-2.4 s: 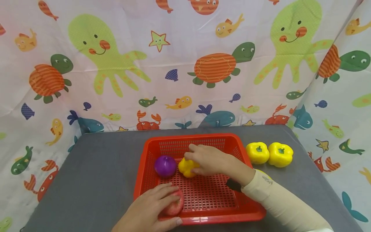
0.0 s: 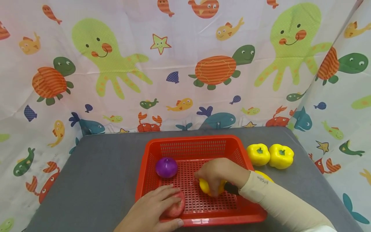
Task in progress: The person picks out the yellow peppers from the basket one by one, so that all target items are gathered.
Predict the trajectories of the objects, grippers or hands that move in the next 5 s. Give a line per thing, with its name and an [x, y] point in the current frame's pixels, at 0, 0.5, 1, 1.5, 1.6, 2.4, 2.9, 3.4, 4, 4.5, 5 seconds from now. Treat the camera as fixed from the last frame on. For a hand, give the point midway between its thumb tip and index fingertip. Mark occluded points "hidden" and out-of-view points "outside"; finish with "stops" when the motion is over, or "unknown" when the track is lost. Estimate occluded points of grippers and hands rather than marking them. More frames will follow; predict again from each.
yellow bell pepper: [210, 186] [211, 186] [211, 186] [208, 183] [208, 181] [228, 176] [241, 172] [254, 170] [270, 170] [286, 171] [291, 172]
right hand: [207, 189] [209, 190] [208, 192] [204, 187] [203, 184] [223, 178] [236, 174] [249, 171] [265, 169] [278, 170] [285, 170]

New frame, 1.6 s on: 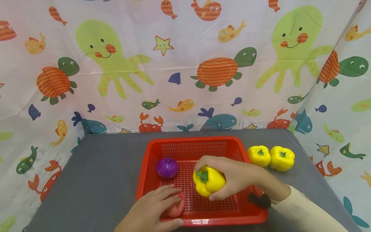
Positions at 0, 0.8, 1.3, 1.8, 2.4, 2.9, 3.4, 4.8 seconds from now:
yellow bell pepper: [209, 181] [229, 176] [242, 173] [255, 171] [270, 171] [287, 172] [291, 174] [295, 176]
right hand: [204, 184] [224, 178] [237, 174] [250, 172] [265, 170] [278, 171] [285, 172] [292, 173]

